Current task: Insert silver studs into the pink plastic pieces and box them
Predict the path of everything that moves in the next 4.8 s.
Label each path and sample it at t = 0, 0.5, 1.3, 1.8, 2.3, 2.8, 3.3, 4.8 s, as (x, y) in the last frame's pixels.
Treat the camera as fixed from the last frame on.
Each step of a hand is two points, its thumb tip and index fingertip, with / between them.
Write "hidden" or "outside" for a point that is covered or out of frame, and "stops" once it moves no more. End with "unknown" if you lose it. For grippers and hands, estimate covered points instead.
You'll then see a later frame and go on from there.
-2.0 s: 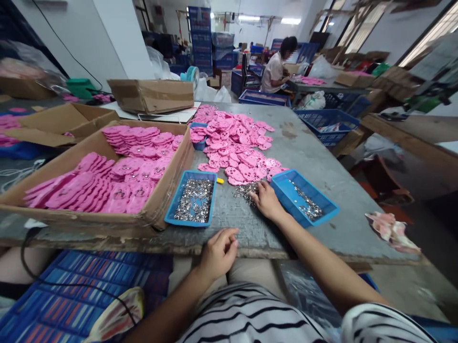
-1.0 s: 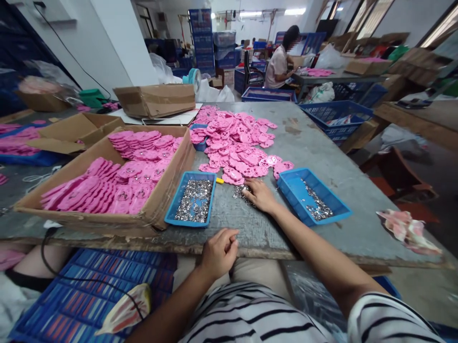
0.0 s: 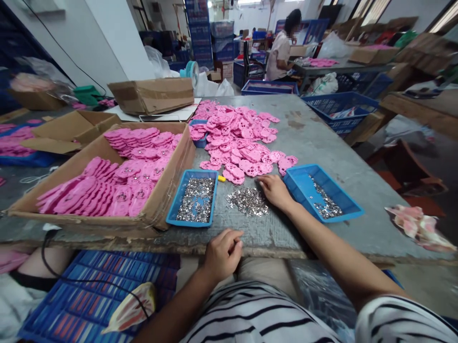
right hand: (259, 182)/(253, 181) (225, 180)/(228, 171) (244, 168)/(236, 168) (257, 164)/(252, 163) (261, 176)/(258, 175) (259, 173)/(252, 171) (241, 183)/(236, 179) (248, 190)/(235, 187)

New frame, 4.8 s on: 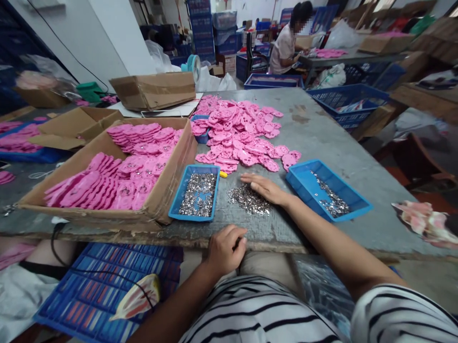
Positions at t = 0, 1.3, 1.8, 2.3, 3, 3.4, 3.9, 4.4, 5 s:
larger blue tray with few studs: (328, 190) (328, 190) (328, 190) (328, 190) (328, 190) (328, 190) (328, 190) (328, 190) (364, 204)
left hand: (240, 237)/(247, 234) (240, 237)/(246, 235) (240, 238)/(246, 235) (240, 237)/(246, 235) (238, 237)/(242, 233) (239, 232)/(239, 226) (234, 237)/(231, 226) (217, 254)/(218, 245) (247, 209)/(232, 189)
right hand: (250, 185)/(237, 182) (287, 171)/(288, 164) (268, 158)/(274, 147) (280, 177)/(274, 173) (276, 184)/(283, 175) (253, 186)/(254, 179) (232, 193)/(226, 189) (232, 211)/(224, 205) (314, 205)/(323, 191)

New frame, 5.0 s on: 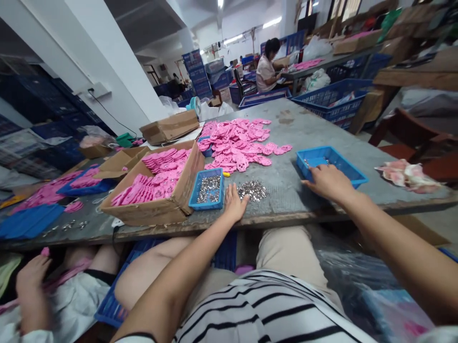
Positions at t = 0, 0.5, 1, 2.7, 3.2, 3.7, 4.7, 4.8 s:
larger blue tray with few studs: (330, 166) (313, 169) (310, 164) (304, 163) stops
left hand: (248, 195)/(235, 184) (255, 179)/(247, 173) (259, 176)/(254, 171) unknown
right hand: (301, 180)/(307, 169) (306, 188)/(296, 179) (306, 182)/(295, 177) (233, 167)/(234, 164) (234, 166)/(238, 167) (235, 165)/(240, 165) (239, 166)/(240, 164) (239, 166)/(240, 165)

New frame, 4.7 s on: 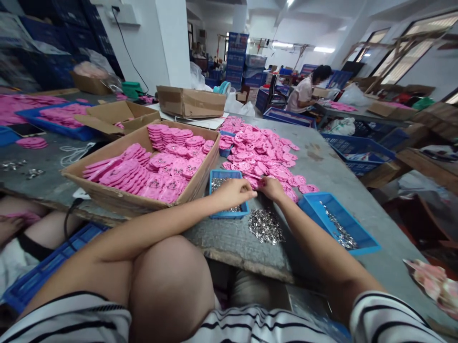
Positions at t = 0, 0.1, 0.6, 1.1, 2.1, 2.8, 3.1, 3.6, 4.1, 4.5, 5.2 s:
pink plastic piece: (253, 183) (254, 183) (236, 177) (222, 172) (225, 171) (228, 168) (233, 171) (230, 166) (236, 167) stops
left hand: (254, 196)/(249, 196) (248, 184)/(247, 184) (240, 171)/(237, 172) (225, 167)/(225, 164) (231, 164)/(231, 171) (240, 167)/(231, 166) (246, 174)/(239, 172) (246, 175)/(236, 168) (233, 160)/(244, 164) (235, 165)/(246, 156) (241, 170)/(233, 148)
right hand: (257, 187)/(257, 184) (257, 187)/(258, 185) (246, 183)/(249, 187) (233, 200)/(233, 202) (234, 194)/(232, 196) (235, 184)/(233, 186) (243, 176)/(233, 173) (240, 172)/(239, 174) (248, 167)/(251, 174) stops

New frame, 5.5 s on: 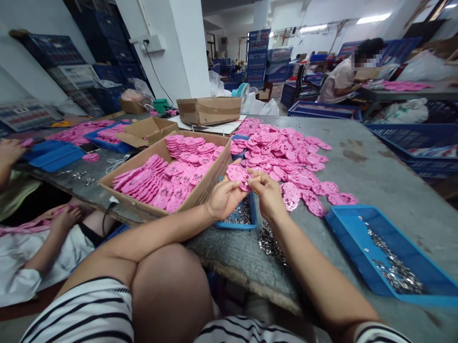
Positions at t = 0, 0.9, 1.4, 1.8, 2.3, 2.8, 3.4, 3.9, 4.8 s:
pink plastic piece: (239, 176) (238, 178) (238, 177) (238, 177) (233, 176) (234, 177) (234, 177) (233, 183) (235, 185)
left hand: (243, 182)/(237, 155) (242, 183)/(237, 157) (243, 184)/(234, 156) (243, 185)/(236, 157) (233, 178)/(232, 157) (234, 179)/(237, 159) (233, 178)/(236, 162) (247, 187)/(241, 178) (249, 191)/(243, 179)
right hand: (247, 180)/(251, 185) (246, 178)/(250, 185) (246, 176)/(250, 185) (245, 179)/(249, 184) (243, 189)/(239, 188) (239, 210)/(236, 213) (243, 200)/(242, 203) (242, 180)/(247, 186) (245, 189)/(242, 186)

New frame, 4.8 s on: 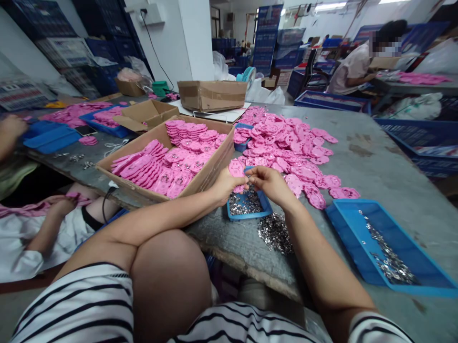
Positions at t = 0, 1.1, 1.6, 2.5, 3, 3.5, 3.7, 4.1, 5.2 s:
pink plastic piece: (238, 174) (240, 174) (240, 175) (240, 173) (245, 178) (249, 182) (250, 184) (251, 187) (245, 184)
left hand: (253, 181)/(246, 169) (234, 150)/(248, 160) (231, 153)/(251, 159) (250, 170)/(251, 163) (252, 181)/(257, 165) (249, 173)/(263, 167) (250, 176)/(264, 168) (259, 189)/(267, 177) (261, 194)/(259, 180)
right hand: (248, 179)/(244, 176) (245, 175)/(249, 183) (244, 176)/(250, 182) (256, 166)/(258, 165) (291, 223)/(286, 222) (291, 223)/(287, 224) (289, 215)/(294, 221) (290, 213)/(294, 217) (261, 191)/(264, 190)

